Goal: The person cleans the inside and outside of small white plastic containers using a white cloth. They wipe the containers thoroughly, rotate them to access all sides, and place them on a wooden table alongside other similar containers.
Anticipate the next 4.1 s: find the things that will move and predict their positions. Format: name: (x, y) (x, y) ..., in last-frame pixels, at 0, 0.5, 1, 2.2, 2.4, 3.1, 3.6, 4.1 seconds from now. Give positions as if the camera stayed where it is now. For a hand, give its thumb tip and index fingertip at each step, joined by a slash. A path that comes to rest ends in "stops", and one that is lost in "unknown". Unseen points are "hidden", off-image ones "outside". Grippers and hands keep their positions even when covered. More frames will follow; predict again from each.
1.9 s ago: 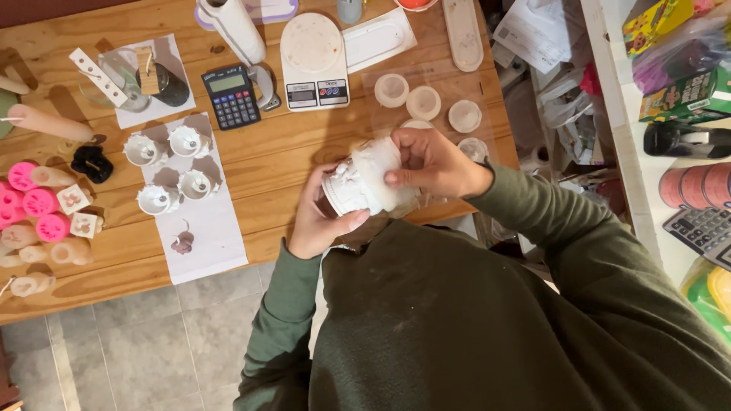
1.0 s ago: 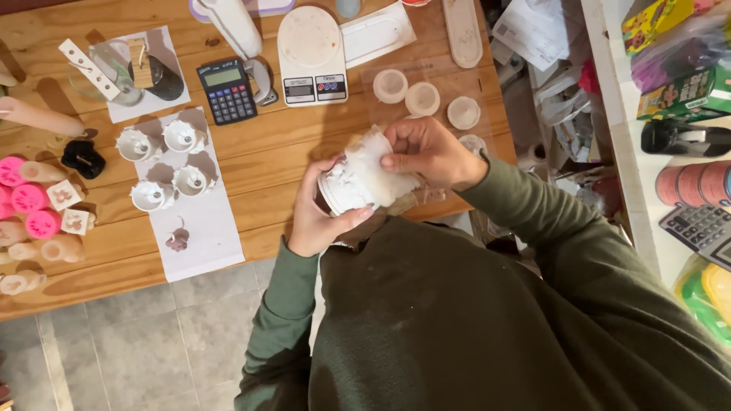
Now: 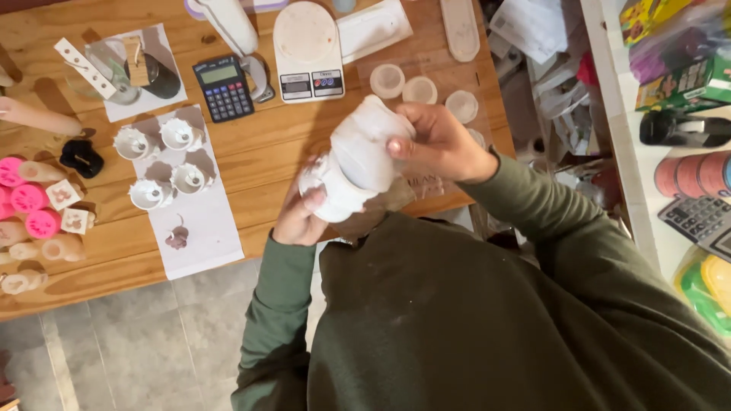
white embossed pot: (331, 190) (337, 180) (330, 169) (342, 200) (302, 216) (299, 183) (326, 170) (408, 181)
translucent silicone sleeve mold: (370, 143) (374, 143) (383, 137) (401, 173) (399, 165) (355, 186) (353, 177) (351, 169)
left hand: (327, 196)/(324, 151) (310, 149)/(349, 147) (356, 167)/(321, 148) (384, 214)/(327, 188) (342, 221)/(290, 201) (260, 193)/(306, 155) (287, 157)/(346, 157) (385, 155)/(431, 168)
right hand: (383, 147)/(390, 142) (382, 181)/(387, 159) (386, 163)/(404, 108) (420, 171)/(417, 162) (409, 167)/(409, 152) (354, 178)/(350, 147) (363, 169)/(353, 136) (439, 179)/(422, 135)

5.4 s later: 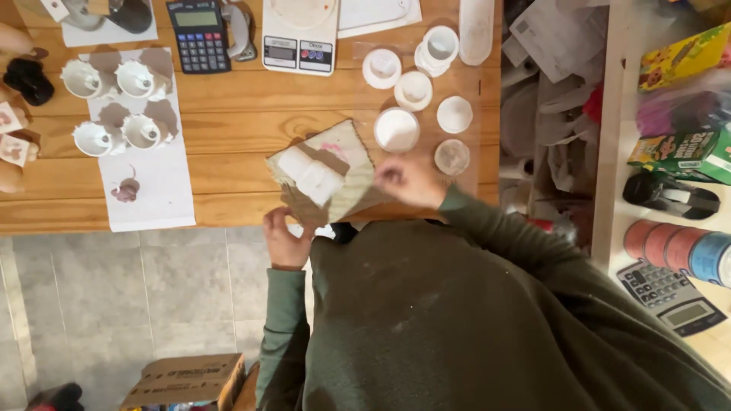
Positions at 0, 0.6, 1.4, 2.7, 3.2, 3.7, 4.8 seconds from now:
translucent silicone sleeve mold: (311, 175) (272, 163) (289, 230) (287, 175) (304, 166) (352, 189) outside
left hand: (313, 225)/(292, 211) (256, 226)/(242, 220) (250, 233)/(259, 202) (243, 185)/(257, 173) (271, 177)/(282, 172) (303, 185)/(311, 183) (272, 223)/(286, 214)
right hand: (378, 184)/(377, 175) (310, 148)/(297, 152) (299, 223)/(276, 211) (339, 159)/(324, 142) (274, 213)/(279, 182) (368, 195)/(375, 162) outside

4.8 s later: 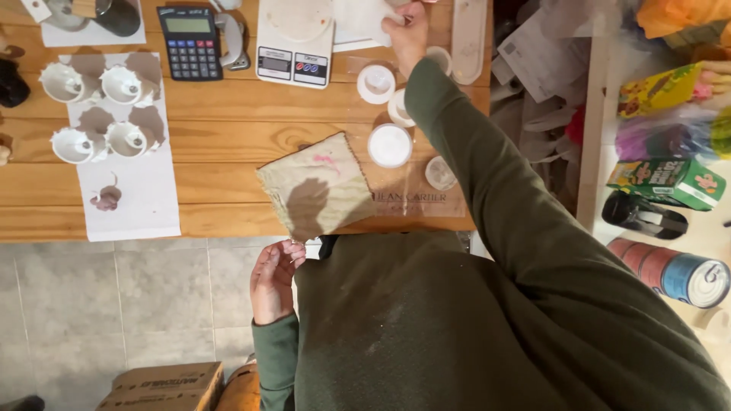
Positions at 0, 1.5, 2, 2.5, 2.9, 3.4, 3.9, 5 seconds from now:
white pot in rimmed silicone mold: (389, 145) (341, 200) (347, 200) (349, 198) (336, 207) (335, 205) (332, 206) (347, 201)
left hand: (273, 253)/(287, 243) (273, 248)/(275, 245) (209, 253)/(183, 244) (236, 228)/(237, 231) (319, 210)/(310, 215) (310, 203)/(313, 216) (308, 198)/(311, 212) (332, 217)/(329, 207)
right hand: (387, 21)/(398, 9) (340, 224)/(322, 183) (340, 230)/(346, 193) (361, 205)/(371, 201) (348, 208)/(357, 214) (349, 202)/(354, 209) (351, 193)/(356, 206) (355, 221)/(369, 194)

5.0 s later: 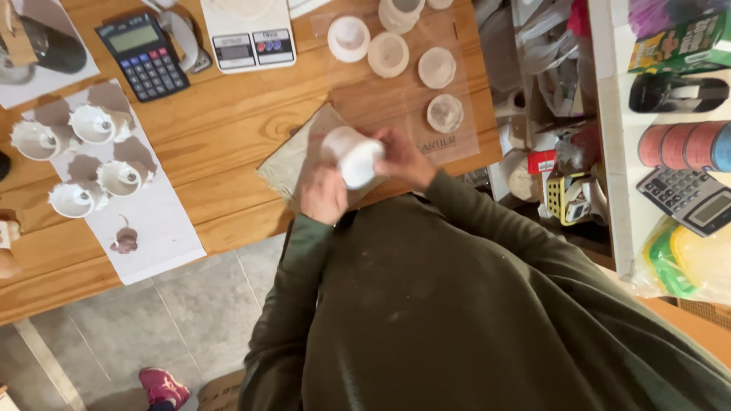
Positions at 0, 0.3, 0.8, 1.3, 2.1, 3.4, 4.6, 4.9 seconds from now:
white pot in rimmed silicone mold: (353, 156) (432, 192) (575, 291) (522, 350) (369, 214) (357, 189) (357, 200) (395, 252)
left hand: (344, 176)/(337, 167) (415, 233)/(399, 230) (547, 358)/(529, 337) (580, 406)/(558, 349) (373, 230)/(352, 213) (333, 179)/(339, 195) (337, 201)/(343, 218) (382, 288)/(370, 297)
right hand: (369, 172)/(373, 140) (445, 210)/(441, 138) (583, 291)/(615, 249) (559, 358)/(527, 290) (376, 227)/(361, 164) (353, 163)/(358, 164) (369, 201)/(324, 159) (424, 288)/(368, 217)

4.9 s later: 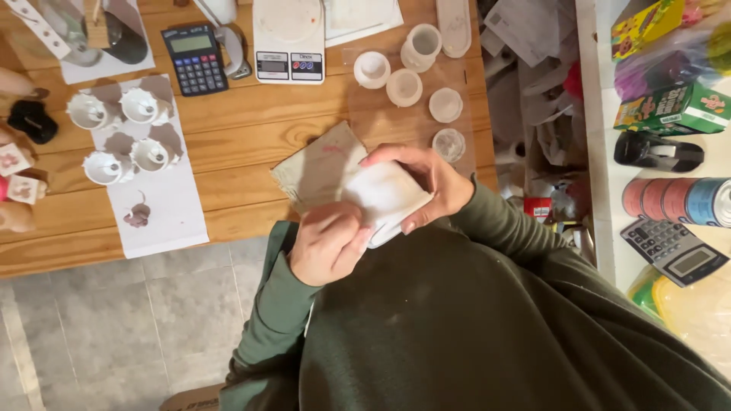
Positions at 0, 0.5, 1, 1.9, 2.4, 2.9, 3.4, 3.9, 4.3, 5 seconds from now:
white pot in rimmed silicone mold: (385, 201) (403, 218) (384, 161) (380, 223) (382, 226) (386, 234) (391, 233) (386, 232) (391, 230) (391, 238)
left hand: (369, 225)/(356, 242) (365, 239)/(346, 245) (352, 205)/(363, 214) (390, 254)/(365, 198) (365, 214)/(366, 202) (381, 219)/(381, 208) (379, 216)/(380, 211) (376, 224)/(377, 201) (380, 219)/(382, 200) (390, 230)/(384, 219)
right hand: (407, 241)/(365, 169) (438, 213)/(356, 176) (364, 204)/(397, 122) (387, 206)/(383, 196) (386, 199)/(384, 198) (391, 208)/(387, 209) (390, 214)/(379, 208) (387, 214)/(382, 205) (392, 210)/(388, 202) (395, 217)/(396, 214)

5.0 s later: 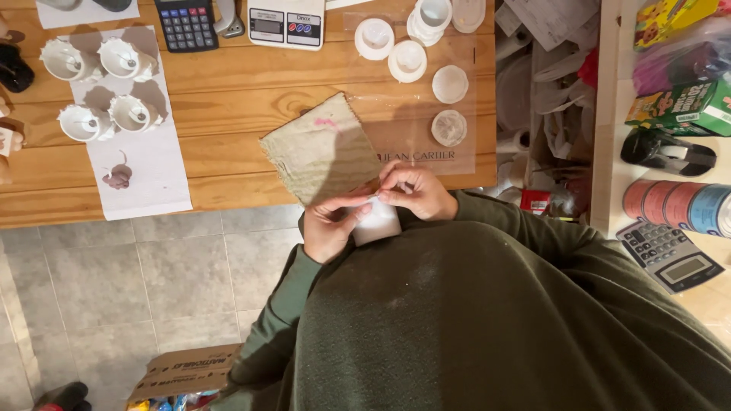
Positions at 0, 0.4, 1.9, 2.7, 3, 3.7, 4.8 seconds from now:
white pot in rimmed silicone mold: (375, 219) (375, 214) (370, 204) (326, 133) (328, 139) (330, 143) (336, 153)
left hand: (374, 211)/(369, 199) (367, 196)/(362, 194) (378, 228)/(355, 186) (328, 152)/(318, 131) (332, 159)/(327, 142) (313, 142)/(314, 164) (324, 136)/(315, 125)
right hand: (382, 198)/(383, 196) (378, 202)/(372, 189) (385, 228)/(375, 179) (338, 151)/(325, 132) (342, 160)/(332, 146) (346, 131)/(360, 148) (340, 136)/(343, 133)

